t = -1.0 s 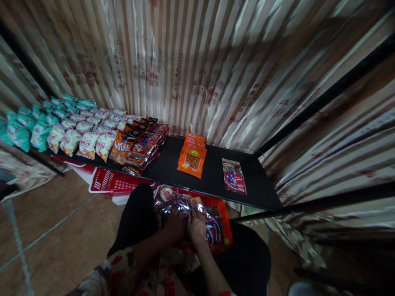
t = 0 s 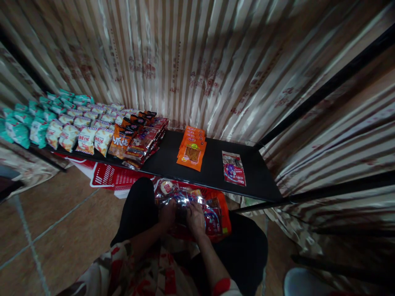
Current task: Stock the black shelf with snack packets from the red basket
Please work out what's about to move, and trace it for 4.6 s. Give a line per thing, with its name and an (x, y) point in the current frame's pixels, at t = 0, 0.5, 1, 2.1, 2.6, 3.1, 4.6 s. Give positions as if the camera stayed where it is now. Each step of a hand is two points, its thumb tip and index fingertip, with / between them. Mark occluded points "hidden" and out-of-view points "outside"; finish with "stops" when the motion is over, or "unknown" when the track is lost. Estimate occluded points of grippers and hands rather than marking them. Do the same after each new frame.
red and clear snack packet: (181, 197) (181, 197) (183, 195) (175, 179) (169, 176) (161, 168) (143, 152)
left hand: (174, 204)/(177, 208) (168, 193)/(172, 196) (163, 186)/(166, 188) (150, 178)/(153, 183) (148, 177)/(150, 183) unknown
right hand: (191, 208)/(187, 204) (187, 198)/(187, 194) (195, 191)/(206, 185) (176, 181)/(178, 182) (171, 176)/(175, 177) (162, 164)/(168, 166) (145, 145)/(151, 145)

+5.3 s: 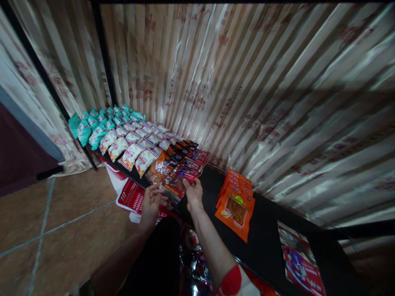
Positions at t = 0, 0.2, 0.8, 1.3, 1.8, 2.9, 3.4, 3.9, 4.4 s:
left hand: (161, 192)/(157, 187) (160, 192)/(157, 187) (164, 182)/(170, 179) (167, 172)/(173, 170) (179, 174)/(186, 172) (182, 177)/(184, 175) (184, 180)/(186, 174) (188, 181)/(187, 173) (188, 183)/(186, 174)
right hand: (184, 178)/(189, 177) (184, 178)/(189, 176) (183, 176)/(188, 174) (182, 176)/(193, 170) (183, 177)/(193, 170) (186, 178)/(190, 173) (195, 171)/(193, 168) (192, 167)/(190, 167) (191, 167)/(190, 165)

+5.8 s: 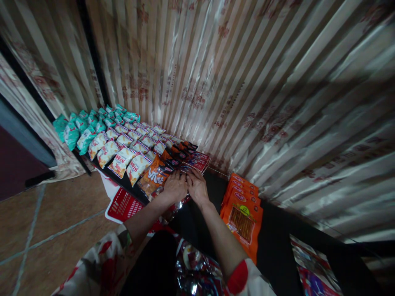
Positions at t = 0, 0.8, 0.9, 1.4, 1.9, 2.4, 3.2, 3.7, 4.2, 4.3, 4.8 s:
left hand: (185, 183)/(184, 174) (186, 183)/(184, 174) (186, 183)/(185, 174) (188, 182)/(186, 173) (188, 184)/(187, 173) (192, 183)/(190, 174) (213, 233)/(218, 221) outside/(236, 286) outside outside outside
right hand: (189, 177)/(185, 172) (189, 178)/(185, 173) (189, 178)/(185, 173) (190, 179)/(186, 173) (192, 178)/(189, 172) (200, 182)/(196, 177) (214, 223)/(209, 212) (232, 292)/(225, 270) outside outside outside

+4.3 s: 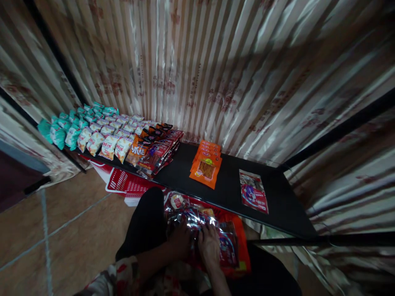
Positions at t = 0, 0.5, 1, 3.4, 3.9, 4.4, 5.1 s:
left hand: (193, 244)/(195, 231) (191, 242)/(195, 231) (193, 239)/(198, 233) (177, 227)/(176, 230) stops
right hand: (202, 232)/(202, 226) (204, 237)/(200, 233) (202, 234)/(196, 230) (204, 235)/(205, 228) (202, 236)/(204, 231) (195, 230)/(193, 228) (193, 228)/(197, 220)

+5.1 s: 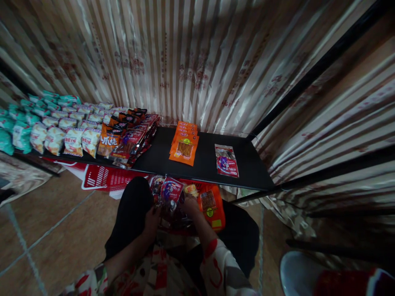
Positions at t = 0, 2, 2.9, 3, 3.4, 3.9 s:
red and clear snack packet: hidden (166, 200) (169, 196) (168, 195) (163, 194) (160, 182)
right hand: (179, 204)/(182, 196) (181, 201)/(181, 198) (178, 189)/(177, 198) (178, 188)/(176, 197) (172, 182)/(172, 192) (168, 172)/(166, 181)

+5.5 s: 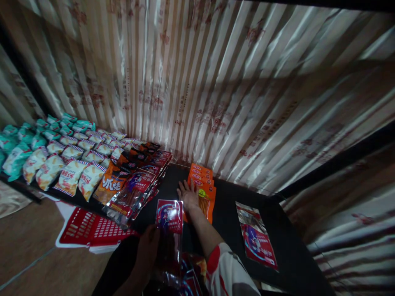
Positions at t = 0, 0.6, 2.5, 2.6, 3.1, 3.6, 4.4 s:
red and clear snack packet: hidden (174, 231) (185, 208) (184, 207) (180, 188) (182, 179) (179, 171)
stack of orange snack packets: (201, 192) (208, 197) (217, 209) stops
right hand: (178, 190)/(179, 183) (189, 193)/(190, 186) (191, 202)/(192, 210) (191, 200)/(193, 208) (184, 197)/(187, 198) (187, 187)/(187, 188) (184, 179)/(186, 178)

